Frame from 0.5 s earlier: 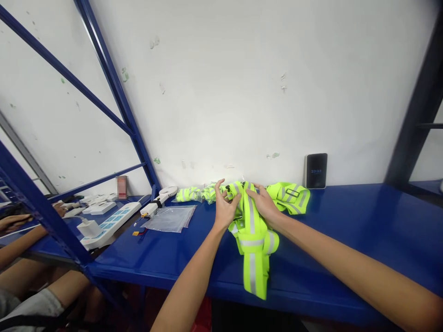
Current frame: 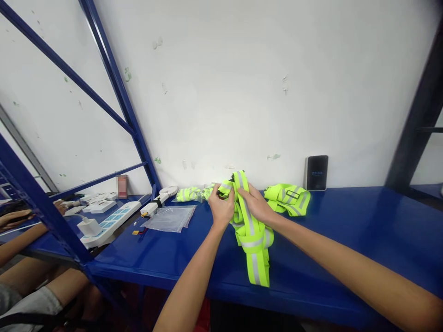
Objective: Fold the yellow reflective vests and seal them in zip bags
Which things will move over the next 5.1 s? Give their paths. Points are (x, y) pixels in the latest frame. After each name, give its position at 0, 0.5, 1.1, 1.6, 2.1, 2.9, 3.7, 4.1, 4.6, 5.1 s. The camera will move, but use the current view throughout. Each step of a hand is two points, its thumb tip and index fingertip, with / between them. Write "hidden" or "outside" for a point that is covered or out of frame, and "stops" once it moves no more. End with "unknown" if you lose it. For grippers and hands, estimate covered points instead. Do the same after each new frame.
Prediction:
yellow reflective strap vest: (249, 224) (250, 216) (250, 214) (250, 216) (252, 212) (255, 220) (230, 206) (224, 209) (226, 207) (223, 211)
left hand: (233, 189)/(229, 191) (238, 190)/(234, 191) (234, 187)/(225, 184) (229, 186)/(226, 182) (241, 186)/(222, 174) (250, 205)/(240, 178) (225, 186)/(227, 190) (210, 182)/(227, 185) (192, 191)/(202, 190) (190, 197)/(196, 198)
right hand: (239, 187)/(233, 182) (241, 185)/(239, 183) (242, 189)/(238, 183) (235, 191)/(236, 185) (248, 184)/(244, 174) (240, 185)/(234, 189) (236, 209)/(231, 188) (240, 226)/(241, 182) (257, 208)/(244, 192) (248, 200)/(243, 176)

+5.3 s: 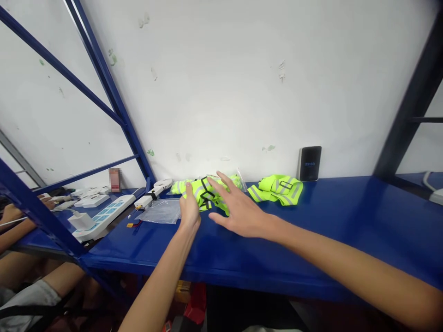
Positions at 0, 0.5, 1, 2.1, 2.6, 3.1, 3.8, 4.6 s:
yellow reflective strap vest: (209, 195) (230, 189) (239, 189) (240, 214) (230, 233) (244, 232) (245, 233) (253, 224)
left hand: (190, 184)/(198, 185) (210, 179)/(225, 171) (226, 183)/(236, 180) (224, 232)/(232, 214) (220, 236)/(223, 224) (243, 207)/(242, 217) (225, 192)/(227, 195) (252, 239)/(250, 201)
right hand: (212, 213)/(208, 177) (224, 194)/(229, 168) (230, 197)/(235, 174) (259, 202)/(249, 182) (250, 236)/(230, 220) (243, 243)/(229, 210) (240, 235)/(232, 213) (251, 213)/(248, 209)

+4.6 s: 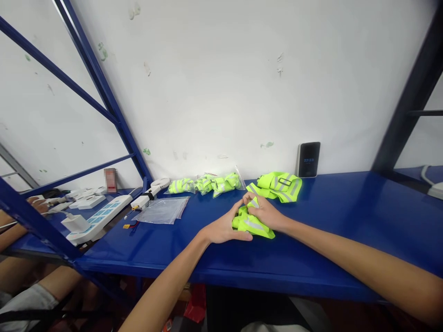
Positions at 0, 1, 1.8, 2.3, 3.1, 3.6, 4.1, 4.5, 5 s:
yellow reflective strap vest: (252, 221) (255, 231) (245, 225) (246, 223) (251, 227) (234, 217) (236, 212) (241, 206) (244, 194)
clear zip bag: (162, 209) (162, 209) (162, 209) (162, 209) (162, 209) (162, 209) (162, 209) (166, 206) (215, 189)
left hand: (251, 237)/(249, 199) (254, 246)/(246, 237) (252, 239)/(244, 215) (245, 230)/(243, 212) (247, 238)/(254, 219) (229, 214)/(234, 206) (203, 201)/(203, 190) (177, 204)/(178, 204) (221, 190)/(227, 191)
right hand: (250, 211)/(247, 207) (233, 208)/(237, 211) (241, 199)/(250, 214) (232, 204)/(234, 205) (231, 194)/(247, 210) (231, 226)/(225, 199) (233, 204)/(232, 200) (239, 196)/(240, 192) (245, 186)/(249, 184)

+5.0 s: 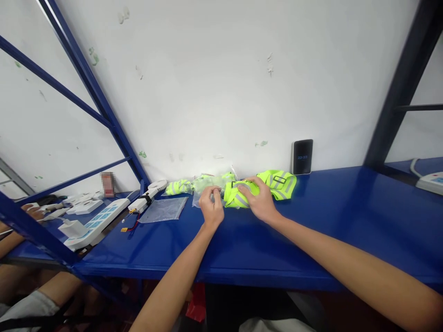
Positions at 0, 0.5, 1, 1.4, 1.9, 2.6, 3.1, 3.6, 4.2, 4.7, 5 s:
yellow reflective strap vest: (239, 194) (244, 195) (239, 202) (235, 198) (233, 203) (232, 206) (232, 209) (232, 211) (217, 208) (220, 213) (218, 216)
clear zip bag: (210, 190) (210, 196) (211, 200) (211, 201) (210, 202) (214, 205) (218, 207) (218, 209) (218, 211) (221, 212) (219, 214)
left hand: (217, 190)/(222, 191) (235, 208)/(231, 189) (244, 215)/(235, 187) (241, 208)/(233, 185) (242, 215)/(236, 191) (238, 216)/(233, 194) (239, 223)/(231, 195) (248, 226)/(240, 200) (256, 231)/(241, 206) (235, 198)/(232, 199) (228, 197)/(225, 196)
right hand: (240, 185)/(243, 183) (243, 186)/(246, 183) (238, 198)/(239, 196) (237, 194)/(238, 188) (236, 196)/(240, 202) (232, 209)/(224, 206) (237, 205)/(231, 198) (234, 201)/(237, 200) (231, 213)/(232, 216) (239, 193)/(236, 204) (232, 211)/(235, 212)

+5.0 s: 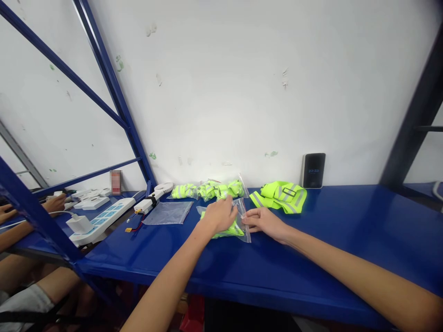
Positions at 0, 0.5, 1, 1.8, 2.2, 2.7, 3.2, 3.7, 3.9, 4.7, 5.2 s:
yellow reflective strap vest: (224, 224) (226, 229) (225, 229) (226, 230) (227, 230) (225, 231) (223, 230) (224, 228) (223, 230) (215, 187) (231, 215)
yellow reflective strap vest: (282, 196) (282, 196) (282, 196) (282, 196) (282, 196) (282, 196) (282, 196) (282, 196) (282, 196) (282, 196) (276, 203)
clear zip bag: (226, 222) (228, 226) (228, 226) (229, 227) (229, 227) (227, 227) (225, 226) (225, 224) (225, 226) (218, 185) (235, 217)
clear zip bag: (167, 213) (167, 213) (167, 213) (167, 213) (167, 213) (167, 213) (167, 213) (167, 213) (167, 213) (167, 212) (176, 218)
left hand: (236, 205)/(232, 203) (238, 200)/(237, 203) (240, 200)/(239, 204) (242, 208)/(240, 211) (241, 208)/(242, 211) (238, 203)/(238, 208) (235, 202)/(236, 206) (234, 200)/(234, 205) (233, 198)/(234, 205) (190, 213)/(188, 213) (223, 240)/(234, 211)
right hand: (240, 220)/(242, 221) (241, 218)/(244, 224) (241, 212)/(242, 216) (242, 212)/(243, 215) (242, 211)/(243, 216) (242, 219)/(245, 224) (248, 230)/(247, 230) (241, 211)/(245, 220) (237, 208)/(242, 217) (255, 185)/(257, 178) (272, 210)/(268, 192)

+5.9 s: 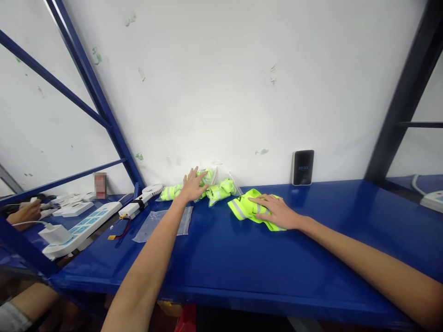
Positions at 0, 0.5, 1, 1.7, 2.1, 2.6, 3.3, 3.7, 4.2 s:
yellow reflective strap vest: (257, 208) (243, 222) (234, 229) (218, 269) (237, 261) (242, 266) (240, 267) (243, 272) (240, 278)
left hand: (208, 184)/(207, 172) (234, 206)/(237, 201) (223, 213)/(231, 208) (223, 197)/(232, 200) (211, 188)/(219, 206) (235, 195)/(234, 191) (225, 189)/(238, 197) (230, 194)/(237, 190) (239, 206)/(230, 188)
right hand: (255, 215)/(249, 200) (264, 225)/(246, 201) (255, 224)/(239, 211) (243, 213)/(234, 183) (245, 189)/(243, 182) (253, 207)/(243, 198) (252, 197)/(246, 192) (252, 192)/(250, 198) (257, 204)/(242, 194)

